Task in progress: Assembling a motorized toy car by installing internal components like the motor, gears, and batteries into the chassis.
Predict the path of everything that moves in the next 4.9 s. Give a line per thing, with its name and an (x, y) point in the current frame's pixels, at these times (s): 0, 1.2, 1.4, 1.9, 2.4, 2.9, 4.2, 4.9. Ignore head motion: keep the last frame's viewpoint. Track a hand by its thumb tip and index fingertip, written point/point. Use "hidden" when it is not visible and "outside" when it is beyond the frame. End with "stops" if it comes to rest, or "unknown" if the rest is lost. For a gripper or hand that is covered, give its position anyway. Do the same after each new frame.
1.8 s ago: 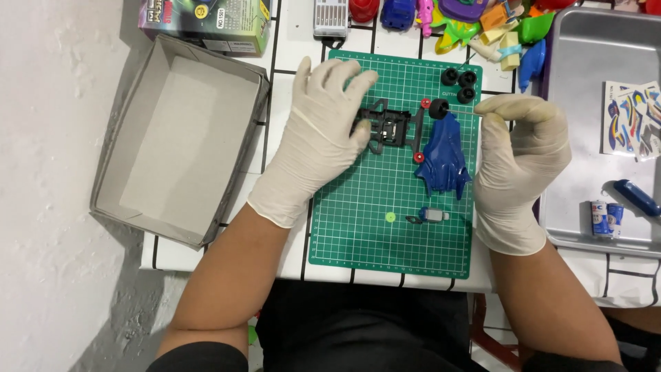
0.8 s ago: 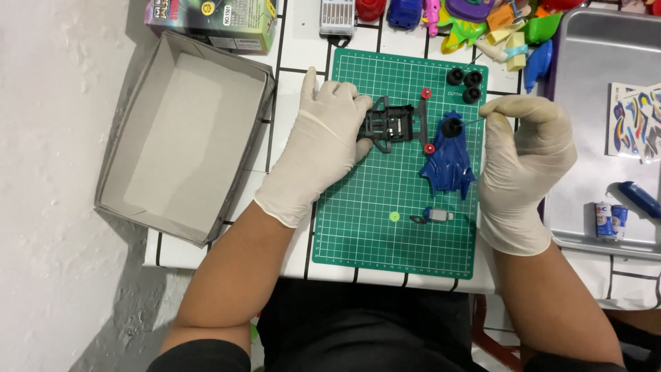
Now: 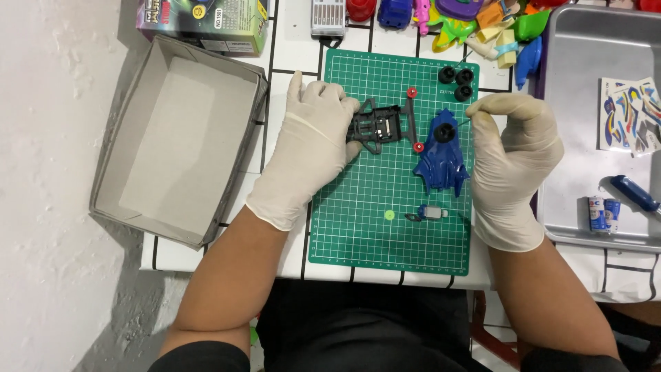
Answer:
black toy car chassis with red rollers: (364, 126) (376, 138) (376, 138) (376, 138) (376, 138) (376, 138) (384, 131) (382, 130)
black wheel with metal axle: (445, 133) (416, 134) (393, 100) (418, 134) (462, 126) (465, 125) (411, 187) (410, 183)
left hand: (361, 148)/(354, 111) (427, 139)/(414, 123) (401, 104)/(392, 92) (430, 146)/(423, 122) (410, 197)/(397, 187) (388, 221)/(384, 222) (390, 104)/(386, 116) (385, 102)/(386, 110)
right hand: (481, 106)/(489, 107) (453, 126)/(470, 105) (434, 130)/(443, 111) (407, 138)/(421, 125) (463, 117)/(472, 117) (466, 120)/(473, 120) (411, 182)/(414, 176) (410, 179)/(413, 173)

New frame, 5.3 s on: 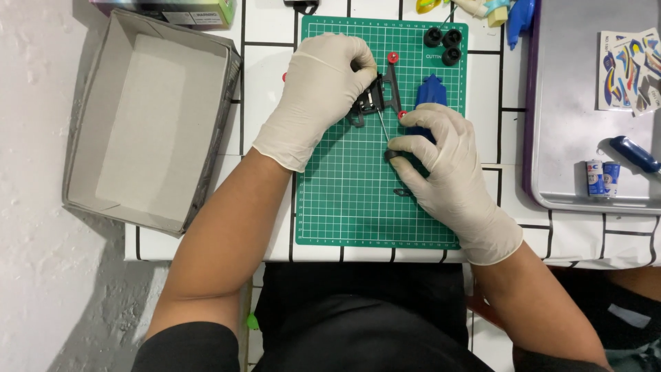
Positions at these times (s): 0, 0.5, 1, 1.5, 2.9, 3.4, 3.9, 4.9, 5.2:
black toy car chassis with red rollers: (364, 99) (363, 102) (363, 102) (365, 105) (353, 114) (353, 106) (351, 111) (371, 81) (371, 77)
black wheel with metal axle: (393, 154) (388, 148) (384, 140) (380, 136) (399, 121) (406, 109) (409, 93) (425, 54) (429, 53)
left hand: (367, 71)/(368, 82) (370, 73)/(369, 85) (372, 77)/(368, 87) (372, 78)/(369, 88) (362, 75)/(370, 78) (362, 65)/(366, 69) (351, 65)/(358, 49) (357, 56)/(355, 33) (362, 61)/(357, 28)
right hand: (393, 148)/(394, 144) (389, 145)/(389, 139) (386, 136)/(387, 136) (382, 133)/(384, 128) (404, 116)/(403, 105) (414, 103)/(408, 92) (417, 102)/(407, 73) (415, 65)/(429, 36) (421, 63)/(434, 33)

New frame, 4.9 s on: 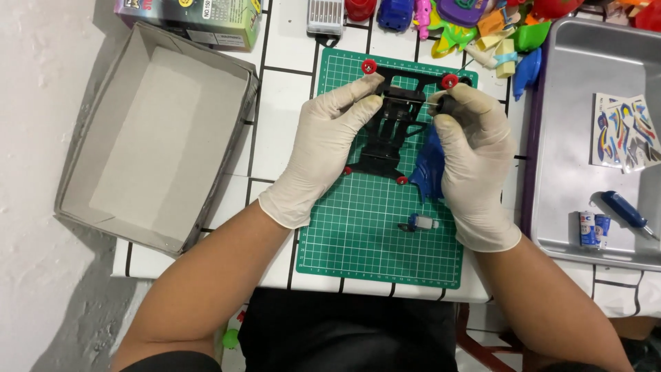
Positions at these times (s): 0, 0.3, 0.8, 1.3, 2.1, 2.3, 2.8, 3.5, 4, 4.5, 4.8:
black toy car chassis with red rollers: (393, 126) (396, 123) (389, 128) (398, 129) (395, 133) (394, 134) (396, 134) (388, 136) (393, 142) stops
black wheel with metal axle: (446, 105) (450, 105) (446, 108) (456, 109) (452, 115) (449, 115) (449, 114) (441, 117) (440, 122) (444, 116) (440, 121)
small light green gear: (382, 98) (386, 99) (384, 97) (391, 102) (387, 102) (387, 103) (388, 102) (385, 103) (390, 110) stops
left hand: (380, 100)/(380, 77) (385, 105)/(383, 74) (382, 103)/(382, 75) (386, 110)/(387, 82) (384, 108)/(387, 82) (384, 108)/(388, 83) (387, 110)/(389, 84) (384, 110)/(387, 85) (389, 109)/(391, 87) (394, 112)/(392, 87) (394, 114)/(394, 92)
right hand: (436, 115)/(452, 90) (442, 114)/(457, 88) (437, 117)/(457, 85) (449, 115)/(462, 88) (446, 123)/(456, 96) (441, 123)/(452, 96) (440, 124)/(449, 98) (432, 124)/(439, 101) (424, 131)/(439, 105) (432, 127)/(450, 103) (430, 131)/(441, 116)

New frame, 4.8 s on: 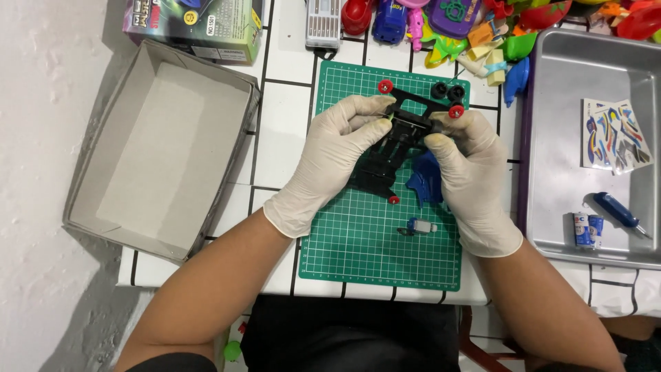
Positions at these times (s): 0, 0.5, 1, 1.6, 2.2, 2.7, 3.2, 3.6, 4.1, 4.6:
black toy car chassis with red rollers: (393, 145) (378, 174) (410, 104) (368, 103) (363, 109) (375, 116) stops
black wheel with metal axle: (436, 127) (420, 180) (432, 153) (389, 157) (350, 160) (357, 162) (358, 166) (357, 165) stops
small light green gear: (391, 117) (395, 147) (460, 102) (405, 129) (392, 145) (399, 152) stops
black toy wheel: hidden (455, 109) (455, 109) (455, 109) (455, 109) (455, 109) (455, 109) (455, 109) (449, 121) (446, 127)
left hand: (391, 121)/(391, 101) (393, 149)/(399, 117) (291, 153)/(278, 93) (327, 92)/(402, 85) (333, 98)/(396, 98) (370, 93)/(410, 100) (376, 96)/(418, 105) (357, 97)/(415, 110) (350, 96)/(413, 112) (347, 92)/(409, 115)
right hand: (426, 137)/(437, 122) (438, 134)/(428, 119) (468, 124)/(476, 126) (393, 164)/(401, 152) (414, 146)/(410, 136) (409, 150)/(407, 152) (411, 151)/(403, 159) (459, 130)/(457, 101) (456, 129)/(444, 111) (445, 130)/(439, 115)

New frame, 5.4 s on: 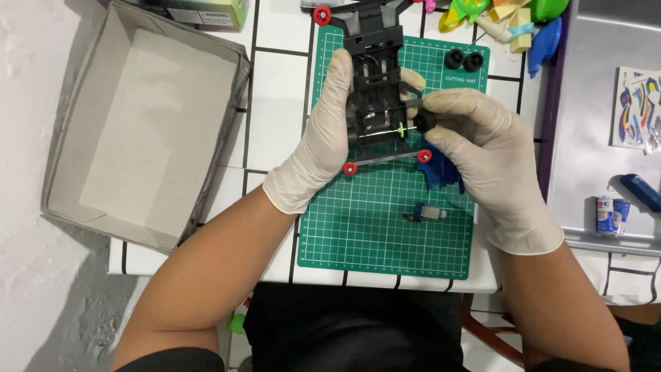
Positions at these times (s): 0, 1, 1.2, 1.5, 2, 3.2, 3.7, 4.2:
black toy car chassis with red rollers: (377, 88) (376, 89) (377, 91) (379, 97) (381, 98) (385, 99) (387, 91) (384, 89)
black toy wheel: (423, 121) (422, 126) (421, 126) (418, 129) (419, 131) (415, 135) (424, 121) (422, 121)
left hand: (338, 54)/(417, 84) (347, 60)/(412, 96) (350, 63)/(409, 95) (357, 69)/(407, 100) (362, 71)/(413, 103) (375, 83)/(410, 98) (382, 65)/(423, 92) (373, 59)/(422, 85)
right hand: (424, 134)/(430, 106) (422, 138)/(426, 112) (421, 139)/(426, 113) (419, 141)/(422, 117) (420, 141)/(423, 119) (416, 143)/(420, 123) (424, 135)/(434, 112) (450, 120)/(438, 98)

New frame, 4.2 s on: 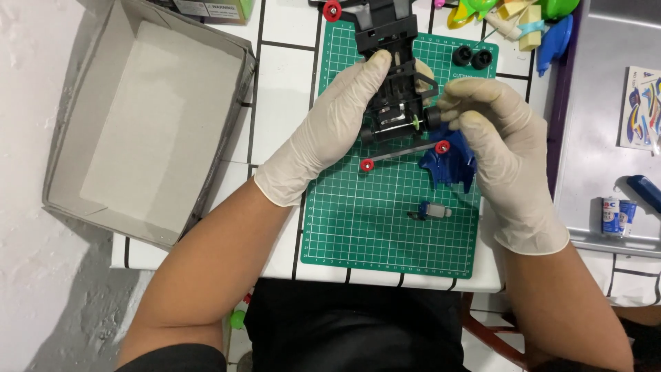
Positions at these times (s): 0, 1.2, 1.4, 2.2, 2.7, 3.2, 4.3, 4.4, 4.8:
black toy car chassis with red rollers: (393, 85) (388, 91) (387, 90) (391, 86) (392, 86) (385, 69) (387, 90) stops
small light green gear: (416, 123) (406, 134) (405, 133) (413, 125) (415, 127) (421, 106) (402, 132) stops
black toy wheel: (432, 118) (426, 132) (425, 131) (430, 121) (432, 123) (436, 98) (414, 131) stops
small silver and blue motor: (434, 211) (434, 211) (434, 211) (434, 211) (434, 211) hidden (433, 214) (434, 215) (454, 224)
left hand: (384, 54)/(432, 81) (382, 56)/(424, 96) (382, 54)/(423, 95) (384, 54)/(430, 83) (386, 54)/(430, 82) (371, 49)/(417, 51) (397, 86)/(413, 79) stops
right hand: (459, 117)/(447, 95) (421, 143)/(427, 125) (421, 144)/(426, 123) (459, 124)/(435, 119) (461, 116)/(440, 112) (430, 133)/(444, 82) (438, 217)/(438, 197) (437, 218)/(438, 196) (453, 232)/(450, 217)

